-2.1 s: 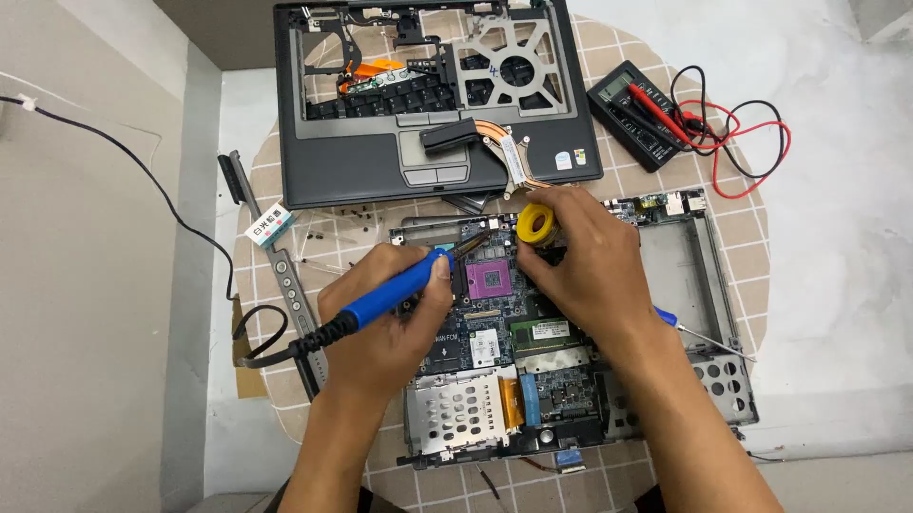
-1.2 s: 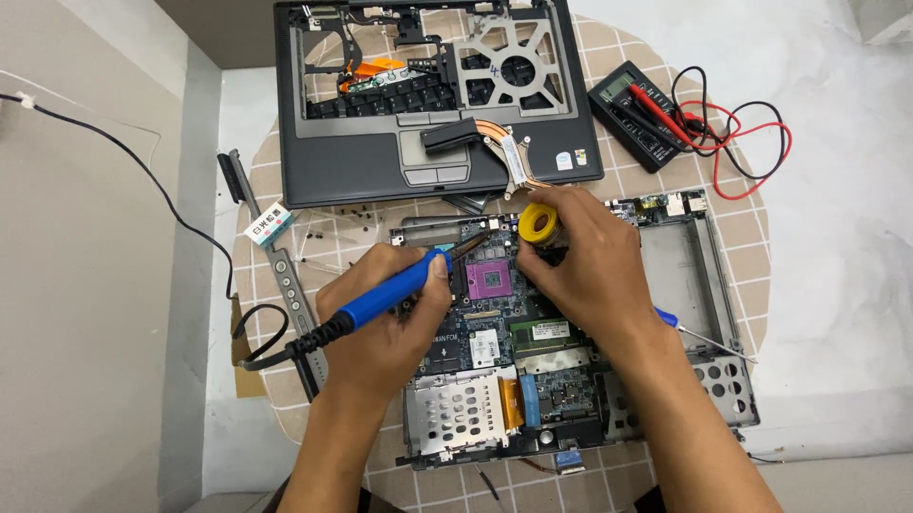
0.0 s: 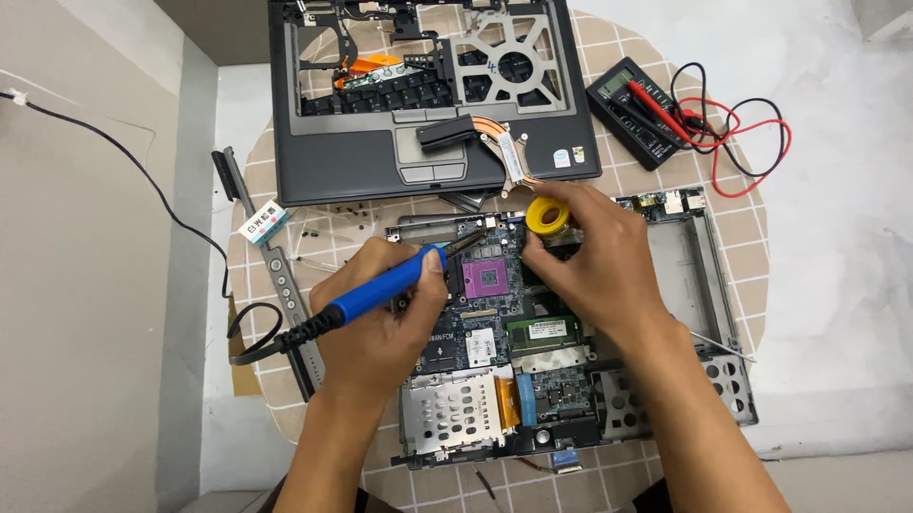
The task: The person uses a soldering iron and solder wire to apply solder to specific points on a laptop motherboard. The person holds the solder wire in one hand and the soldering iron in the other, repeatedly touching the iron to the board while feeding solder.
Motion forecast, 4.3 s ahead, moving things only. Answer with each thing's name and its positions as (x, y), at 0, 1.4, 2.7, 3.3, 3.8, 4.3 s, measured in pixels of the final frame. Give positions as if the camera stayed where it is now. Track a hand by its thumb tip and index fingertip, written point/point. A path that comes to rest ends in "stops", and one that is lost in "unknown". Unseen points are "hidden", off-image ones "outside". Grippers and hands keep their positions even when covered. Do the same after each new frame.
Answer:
blue soldering iron: (392, 282) (316, 249) (351, 248) (363, 246) (377, 254) (355, 250)
left hand: (435, 252)/(428, 268) (360, 220)/(360, 240) (397, 221)/(395, 241) (412, 225)/(410, 244) (425, 230)/(419, 250) (400, 225)/(401, 246)
right hand: (529, 236)/(537, 186) (522, 249)/(514, 199) (525, 242)/(530, 190) stops

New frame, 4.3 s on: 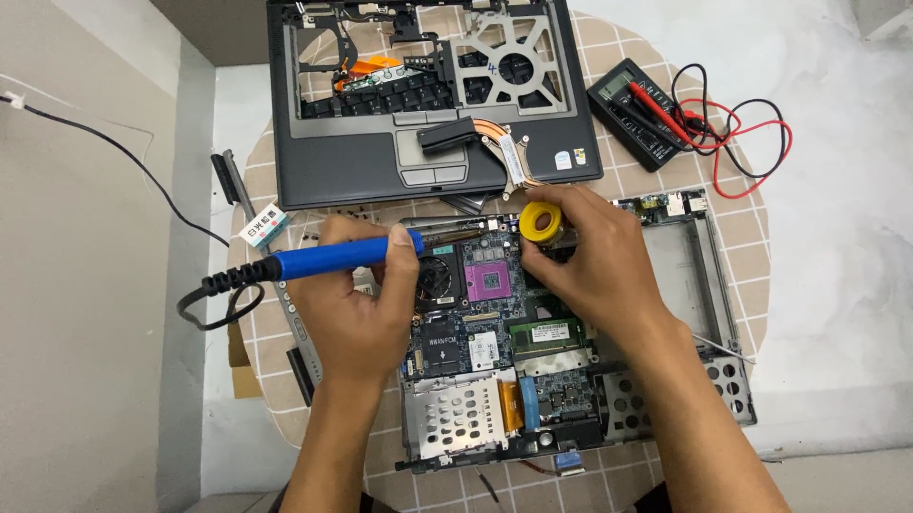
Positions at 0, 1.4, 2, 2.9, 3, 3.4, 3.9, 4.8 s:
blue soldering iron: (354, 254) (353, 241) (344, 231) (350, 243) (351, 245) (375, 258) (424, 308) (411, 300)
left hand: (399, 228)/(400, 249) (406, 217)/(391, 255) (386, 217)/(384, 240) (396, 222)/(390, 248) (398, 221)/(393, 248) (426, 233)/(417, 257) (466, 270)/(452, 285) (442, 260)/(435, 289)

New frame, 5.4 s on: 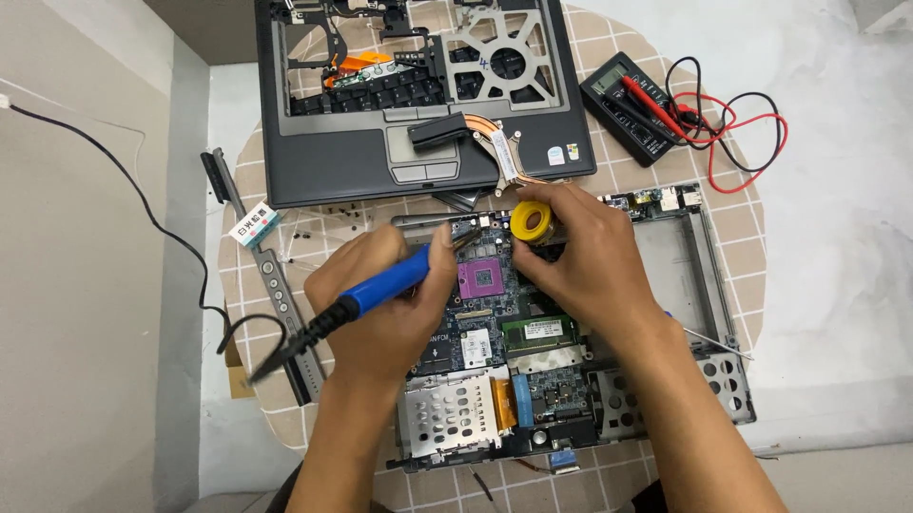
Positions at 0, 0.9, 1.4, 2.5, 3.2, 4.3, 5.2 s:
blue soldering iron: (395, 281) (331, 244) (332, 245) (299, 247) (238, 241) (306, 248) (339, 249)
yellow solder wire spool: (532, 221) (533, 219) (534, 217) (549, 210) (557, 207) (540, 221) (529, 218)
left hand: (454, 229)/(412, 285) (385, 223)/(379, 231) (386, 220)/(380, 229) (345, 211)/(343, 226) (280, 219)/(279, 238) (356, 223)/(352, 234) (389, 223)/(383, 239)
right hand: (516, 239)/(516, 192) (516, 239)/(519, 188) (516, 239)/(520, 186) (525, 238)/(528, 184) (537, 237)/(538, 182) (522, 241)/(525, 196) (512, 237)/(516, 197)

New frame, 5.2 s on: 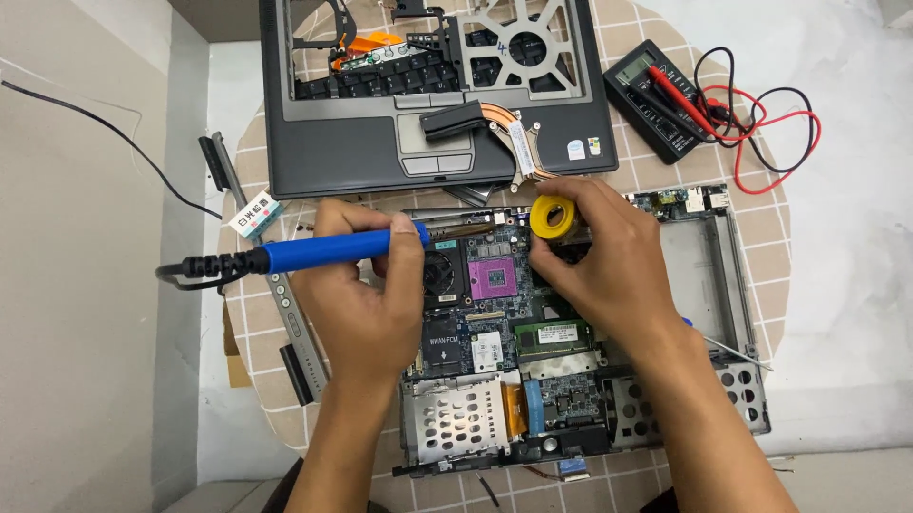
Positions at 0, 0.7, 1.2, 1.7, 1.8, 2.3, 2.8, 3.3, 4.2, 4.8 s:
blue soldering iron: (351, 248) (364, 252) (381, 265) (394, 271) (394, 271) (385, 273) (390, 272) (389, 271) (399, 270) (379, 269)
left hand: (406, 221)/(398, 237) (418, 223)/(410, 240) (434, 234)/(425, 246) (444, 238)/(432, 253) (444, 235)/(433, 255) (439, 236)/(428, 257) (439, 237)/(431, 255) (444, 235)/(432, 250) (449, 236)/(437, 251) (432, 234)/(418, 253)

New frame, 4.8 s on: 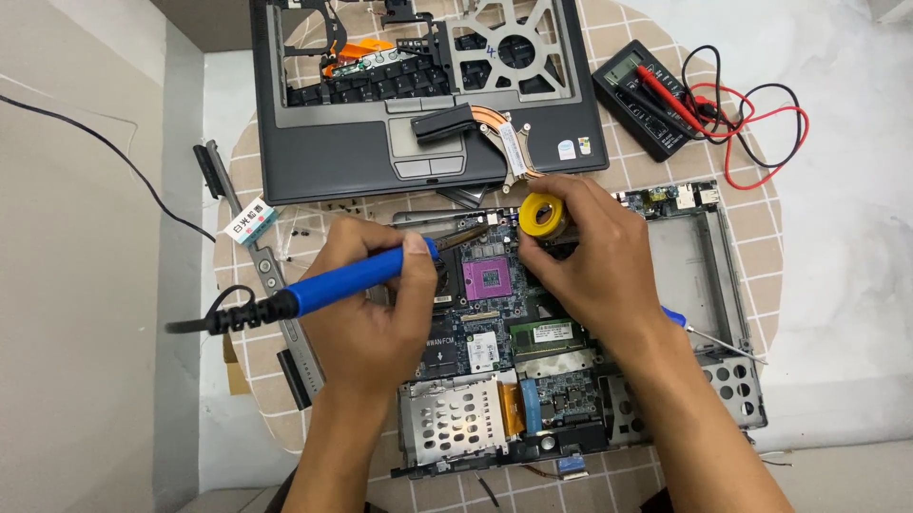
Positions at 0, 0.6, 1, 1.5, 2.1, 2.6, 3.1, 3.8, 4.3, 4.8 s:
blue soldering iron: (368, 272) (376, 271) (372, 265) (385, 269) (384, 269) (347, 257) (302, 251) (263, 247) (272, 272) (242, 260)
yellow solder wire spool: (542, 215) (541, 216) (541, 217) (541, 216) (542, 215) (550, 212) (551, 211) (568, 204) (563, 225) (526, 247)
left hand: (420, 237)/(407, 256) (427, 237)/(417, 252) (425, 234)/(412, 252) (436, 233)/(420, 254) (433, 233)/(420, 257) (407, 224)/(397, 244) (358, 215)/(351, 237) (315, 213)/(316, 230) (317, 237)/(314, 260) (292, 245)/(296, 253)
right hand: (521, 232)/(531, 188) (522, 231)/(531, 188) (521, 232)/(530, 189) (520, 231)/(528, 189) (524, 231)/(529, 187) (530, 229)/(538, 187) (528, 233)/(537, 182) (538, 229)/(563, 173) (541, 247)/(551, 208) (508, 271)/(513, 222)

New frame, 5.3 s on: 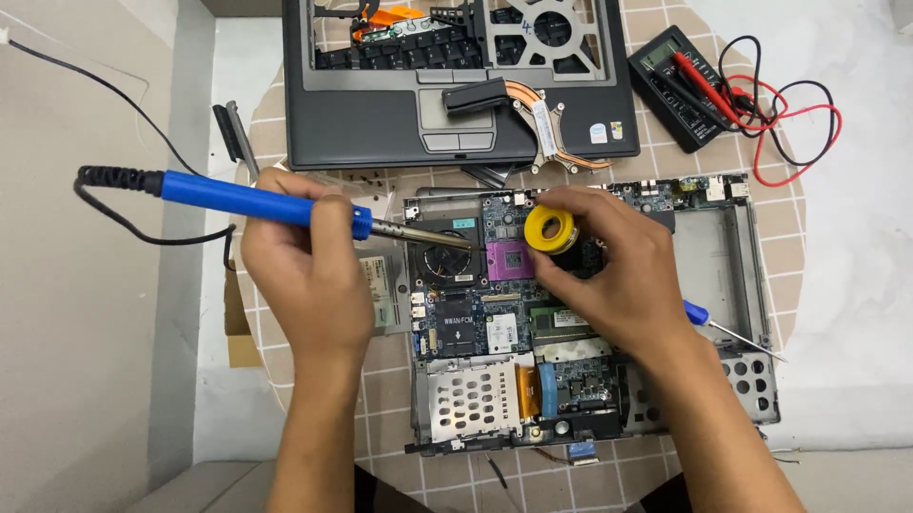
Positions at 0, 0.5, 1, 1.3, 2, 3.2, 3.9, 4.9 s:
blue soldering iron: (282, 208) (292, 203) (312, 205) (314, 205) (343, 235) (368, 243) (388, 257) (382, 254)
yellow solder wire spool: (552, 229) (542, 230) (576, 214) (570, 226) (566, 237) stops
left hand: (336, 199)/(337, 215) (349, 192)/(352, 210) (367, 184)/(365, 209) (370, 186)/(371, 208) (405, 207)/(396, 235) (428, 212)/(420, 241) (447, 220)/(436, 252) (442, 219)/(434, 249)
right hand: (534, 251)/(541, 204) (522, 251)/(532, 198) (552, 232)/(567, 186) (552, 243)/(564, 197) (546, 248)/(566, 219) stops

